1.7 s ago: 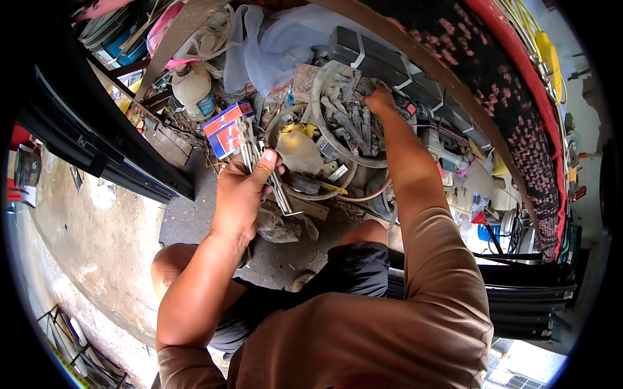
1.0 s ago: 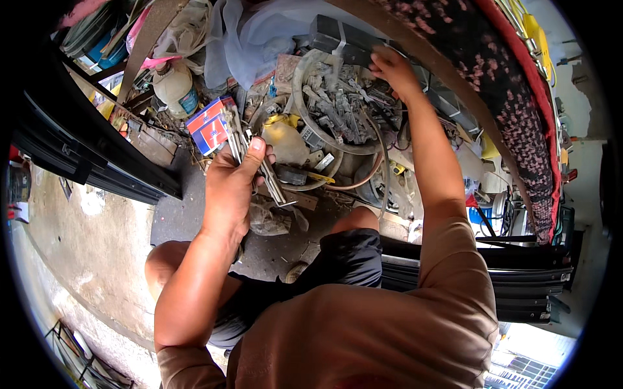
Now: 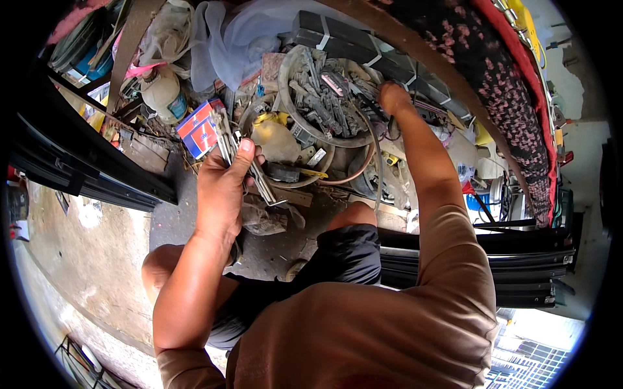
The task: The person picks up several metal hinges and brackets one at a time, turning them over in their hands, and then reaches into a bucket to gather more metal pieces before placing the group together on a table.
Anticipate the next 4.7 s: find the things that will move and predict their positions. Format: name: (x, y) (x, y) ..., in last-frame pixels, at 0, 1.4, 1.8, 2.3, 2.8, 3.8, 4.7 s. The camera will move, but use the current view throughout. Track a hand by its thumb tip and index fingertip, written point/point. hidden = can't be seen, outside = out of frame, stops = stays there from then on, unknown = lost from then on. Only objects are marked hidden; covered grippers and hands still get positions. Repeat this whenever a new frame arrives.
bundle of long metal hinges: (241, 155) (255, 153) (249, 157) (250, 153) (252, 152) (254, 152) (262, 150)
dusty grey metal hinge: hidden hidden hidden (382, 90) (380, 87) (357, 78) (357, 78)
left hand: (251, 142)/(252, 146) (262, 140)/(264, 143) (255, 143)/(259, 147) (258, 138)/(261, 143) (260, 139)/(261, 143) (262, 138)/(262, 143) (265, 131)/(267, 138)
right hand: (382, 95)/(383, 89) (383, 94)/(387, 91) (379, 95)/(383, 91) (403, 86)/(402, 87) (398, 85)/(396, 85) (397, 82)/(399, 78) (534, 344)/(520, 375)

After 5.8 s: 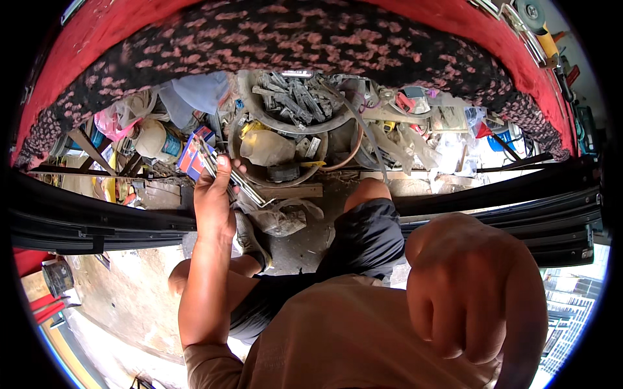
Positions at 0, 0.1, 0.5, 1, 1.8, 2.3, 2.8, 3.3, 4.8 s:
dusty folding metal hinge: hidden hidden hidden hidden hidden hidden (305, 86) (312, 62) (315, 59)
left hand: (223, 155)/(231, 157) (221, 158)/(229, 160) (223, 157)/(230, 159) (225, 142)/(234, 145) (221, 145)/(230, 147) (219, 148)/(226, 149) (215, 151)/(222, 152) (214, 152)/(221, 155) (221, 154)/(229, 155)
right hand: (525, 360)/outside (514, 354)/(496, 388) (430, 145)/(508, 96) (338, 159)/(346, 143) (333, 101)/(327, 100) (296, 123)/(307, 111) (330, 79)/(325, 88) (341, 62)/(338, 62) (302, 102)/(318, 93)

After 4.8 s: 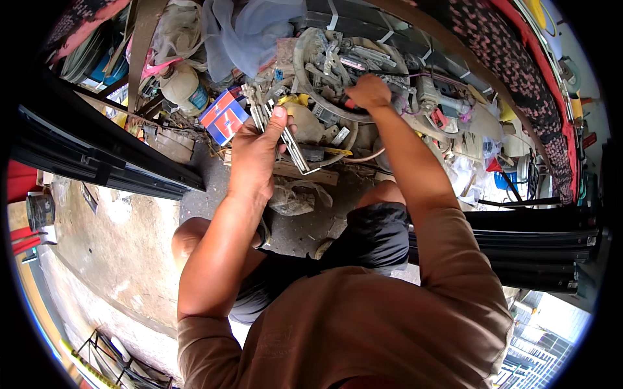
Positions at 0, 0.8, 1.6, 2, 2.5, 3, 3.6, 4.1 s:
bundle of long metal hinges: (276, 129) (272, 129) (268, 133) (275, 129) (293, 130) hidden hidden (277, 377)
flat grey metal hinge: hidden (346, 68) (329, 64) (329, 64) hidden hidden hidden hidden
small black and red hardware piece: (350, 103) (350, 103) (358, 89) (362, 82) (381, 137) (559, 35) (549, 40) (561, 56)
left hand: (280, 109)/(284, 113) (278, 107)/(282, 112) (273, 115)/(275, 120) (277, 109)/(282, 115) (289, 103)/(292, 108) (321, 108)/(322, 113) (309, 184)/(307, 193) (315, 381)/(305, 312)
right hand: (345, 89)/(361, 86) (371, 65)/(364, 71) (346, 99)/(337, 94) (371, 92)/(377, 71) (394, 139)/(397, 131) (558, 59)/(554, 46) (537, 70)/(538, 44) (522, 67)/(528, 39)

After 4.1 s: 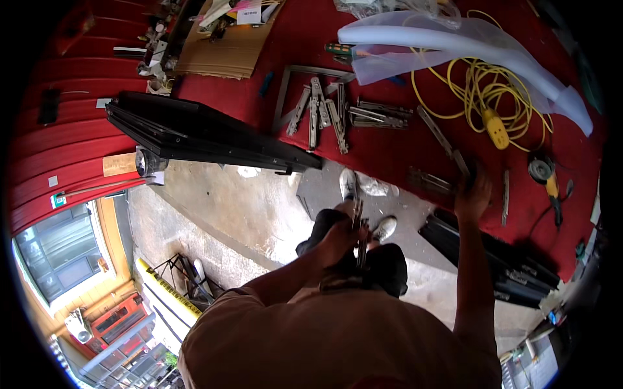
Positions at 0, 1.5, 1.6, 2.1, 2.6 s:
bundle of long metal hinges: (359, 231) (319, 176) (313, 176) (344, 166) (344, 169)
small black and red hardware piece: (468, 181) outside outside (216, 353) (227, 340)
left hand: (365, 228)/(366, 224) (359, 193)/(350, 165) (359, 196)/(351, 169) (377, 194)/(371, 166) (378, 200)/(369, 175)
right hand: (464, 174)/(478, 159) (340, 228)/(346, 185) (341, 220)/(342, 185) (392, 155)/(378, 160) (367, 190)/(361, 167)

